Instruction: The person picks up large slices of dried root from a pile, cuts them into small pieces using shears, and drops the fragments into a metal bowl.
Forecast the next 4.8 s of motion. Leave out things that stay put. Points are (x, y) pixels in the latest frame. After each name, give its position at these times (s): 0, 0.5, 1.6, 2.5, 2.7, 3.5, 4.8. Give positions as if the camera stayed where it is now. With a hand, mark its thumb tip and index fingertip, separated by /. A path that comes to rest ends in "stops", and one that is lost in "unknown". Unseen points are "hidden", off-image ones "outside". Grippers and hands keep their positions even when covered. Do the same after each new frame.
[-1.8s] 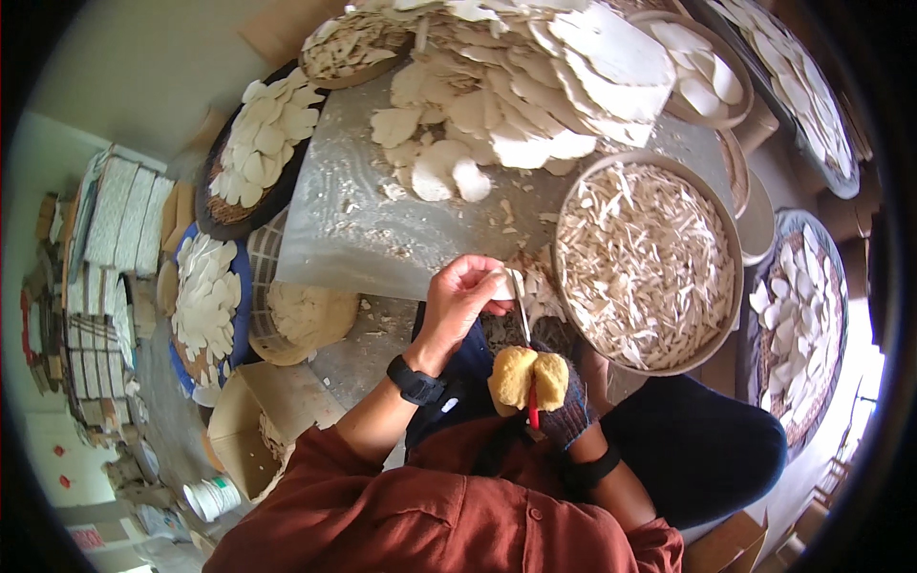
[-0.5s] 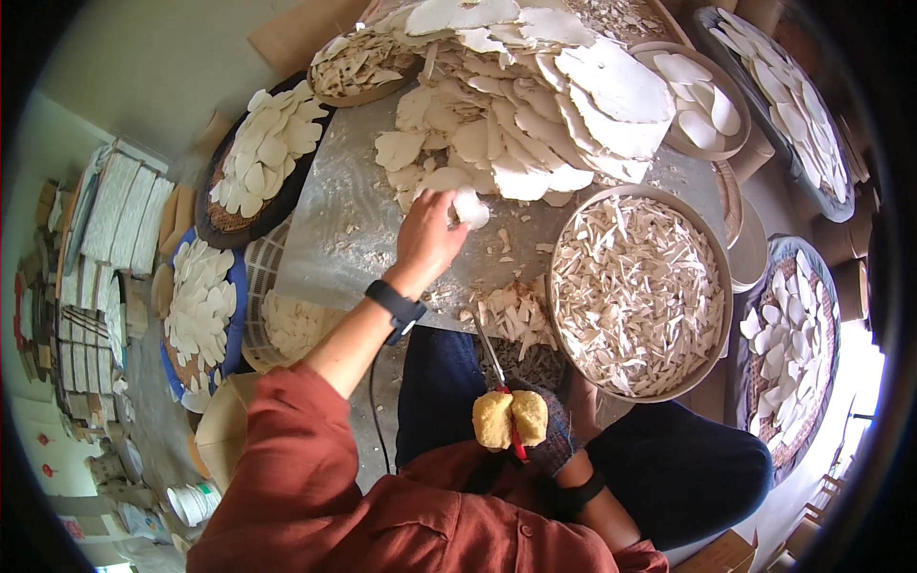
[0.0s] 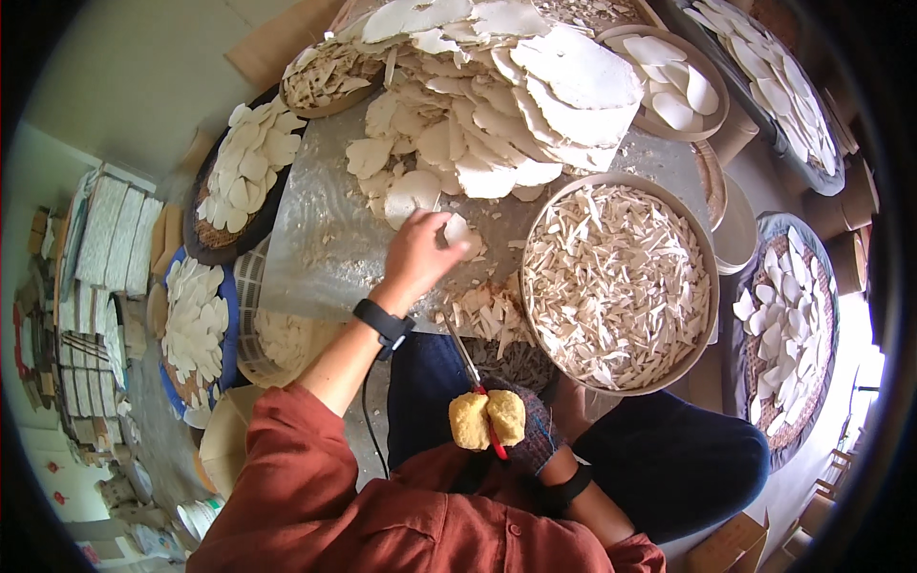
shears with yellow padded handles: (481, 393) (505, 372) (500, 381) (504, 372) (498, 377) (503, 374) (507, 382)
small dried root slice: (458, 232) (464, 288) (484, 307) (484, 324) (483, 312) (478, 315) hidden
oval dried root slice: (411, 196) (411, 196) (411, 196) (411, 196) (411, 196) (411, 196) (457, 285)
left hand: (457, 237)/(446, 216) (456, 290)/(459, 269) (469, 305)/(465, 280) (476, 319)/(483, 299) (471, 308)/(470, 286) (469, 311)/(472, 303) (454, 302)/(437, 264)
right hand: (475, 423)/(476, 396) (497, 392)/(488, 377) (480, 416)/(480, 394) (494, 393)/(488, 375) (484, 398)/(478, 380) (482, 418)/(482, 385) (494, 418)/(491, 397)

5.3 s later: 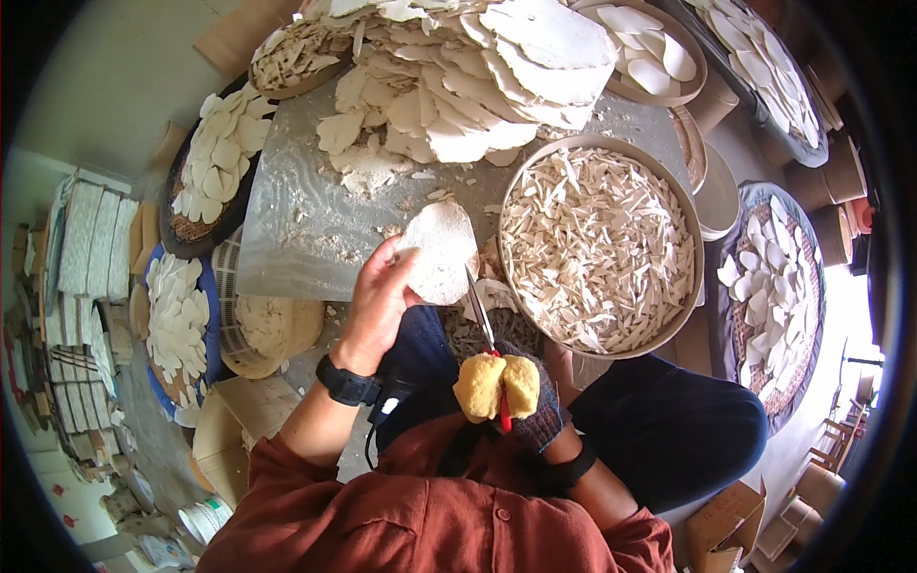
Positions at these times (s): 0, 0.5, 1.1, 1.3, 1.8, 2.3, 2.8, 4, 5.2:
shears with yellow padded handles: (494, 355) (488, 353) (490, 353) (494, 353) (507, 340) (502, 347) (503, 348) (497, 343) (491, 353)
oval dried root slice: (438, 252) (420, 269) (437, 272) (438, 271) (466, 303) (453, 284) (451, 290) (455, 289) (445, 305)
left hand: (423, 258)/(422, 233) (410, 282)/(404, 279) (434, 283)/(414, 239) (437, 280)/(412, 230) (460, 315)/(441, 260) (439, 294)/(425, 248) (437, 296)/(435, 251) (446, 277)/(438, 237) (445, 296)/(450, 263)
right hand: (478, 394)/(482, 368) (478, 394)/(479, 363) (475, 396)/(479, 357) (480, 395)/(479, 361) (499, 360)/(486, 339) (481, 387)/(482, 360) (504, 363)/(479, 352) (483, 394)/(480, 368) (474, 395)/(475, 373)

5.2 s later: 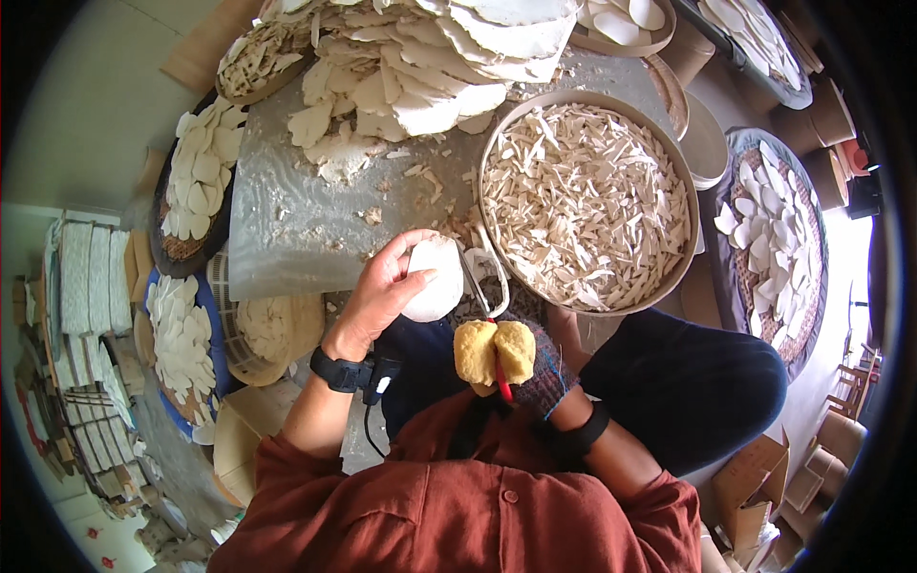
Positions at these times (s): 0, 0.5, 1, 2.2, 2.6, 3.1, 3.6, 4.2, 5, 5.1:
shears with yellow padded handles: (490, 324) (492, 319) (465, 336) (625, 198) (563, 293) (529, 286) (515, 283) (477, 312) (431, 306) (463, 303)
oval dried root slice: (433, 278) (435, 275) (397, 283) hidden hidden hidden hidden hidden hidden hidden
large notched root slice: hidden hidden hidden hidden outside outside (339, 138) (376, 177) stops
white dried root slice: hidden hidden hidden hidden hidden hidden (361, 190) (359, 221) stops
left hand: (433, 270)/(435, 236) (423, 265)/(419, 246) (389, 270)/(392, 254) (202, 117)/(232, 102) outside/(354, 4) (333, 41)/(334, 36) (332, 154)/(336, 143) outside (336, 23)/(330, 23) (377, 58)/(374, 52)
right hand: (478, 369)/(476, 346) (483, 365)/(480, 339) (464, 361)/(450, 351) (647, 224)/(606, 191) (537, 344)/(533, 311) (509, 316)/(507, 291) (505, 326)/(505, 299) (490, 340)/(483, 315) (461, 322)/(444, 305) (483, 339)/(473, 296)

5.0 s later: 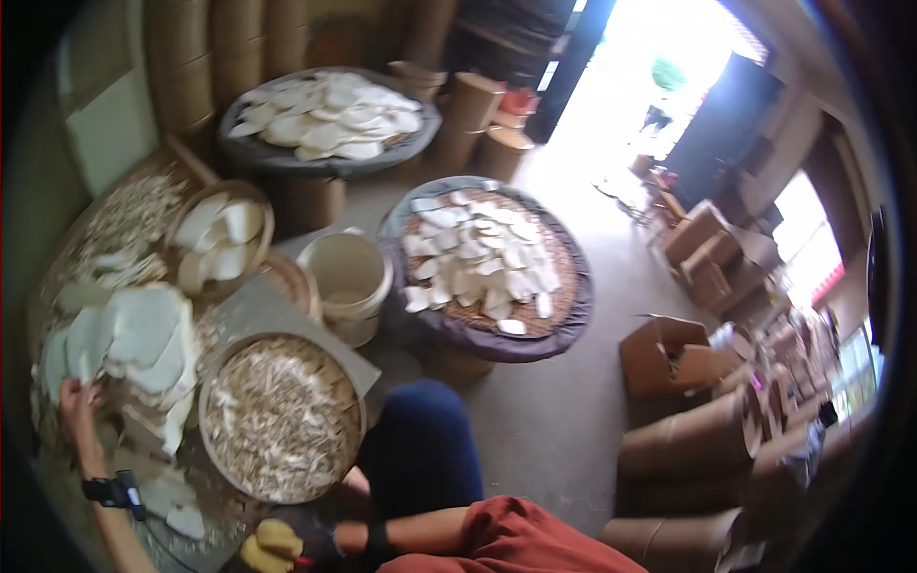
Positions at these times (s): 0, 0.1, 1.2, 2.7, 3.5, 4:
shears with yellow padded handles: (268, 541) (274, 530) (327, 505) (308, 540) (304, 518) (300, 508)
white dried root slice: (186, 521) (186, 521) (186, 521) (191, 508) (230, 504) (244, 496)
small white root piece: hidden (120, 411) (250, 476) hidden hidden hidden
left hand: (84, 385)/(81, 383) (118, 422)/(114, 415) (244, 479)/(231, 465) (168, 489)/(177, 485) (238, 512)/(214, 499) (243, 504)/(220, 487)
right hand: (291, 538)/(275, 535) (303, 541)/(277, 522) (334, 522)/(319, 512) (329, 558)/(311, 543) (317, 537)/(298, 523) (309, 499)/(288, 507)

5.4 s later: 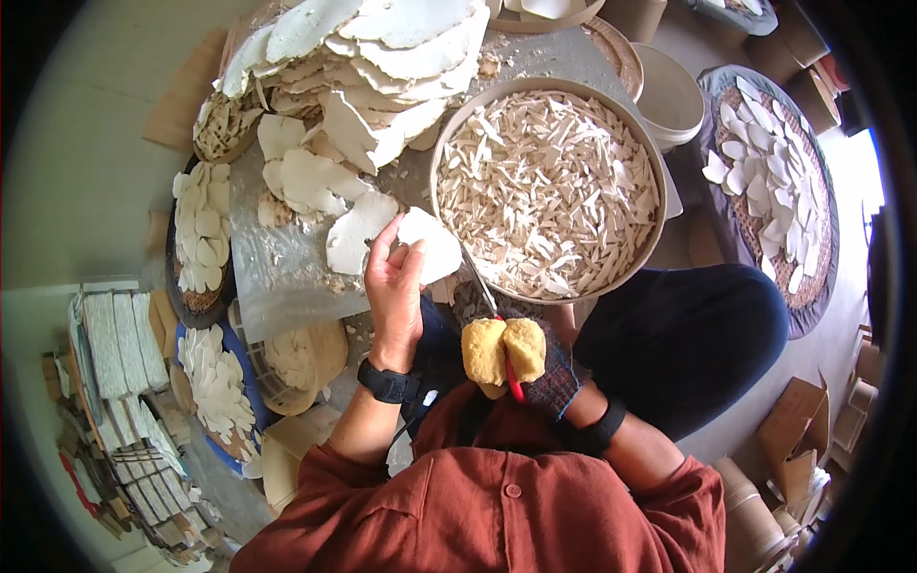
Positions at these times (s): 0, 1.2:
white dried root slice: (430, 245) (461, 270)
left hand: (423, 245)/(404, 216) (457, 268)/(455, 234)
right hand: (489, 358)/(484, 336) (509, 340)/(501, 318)

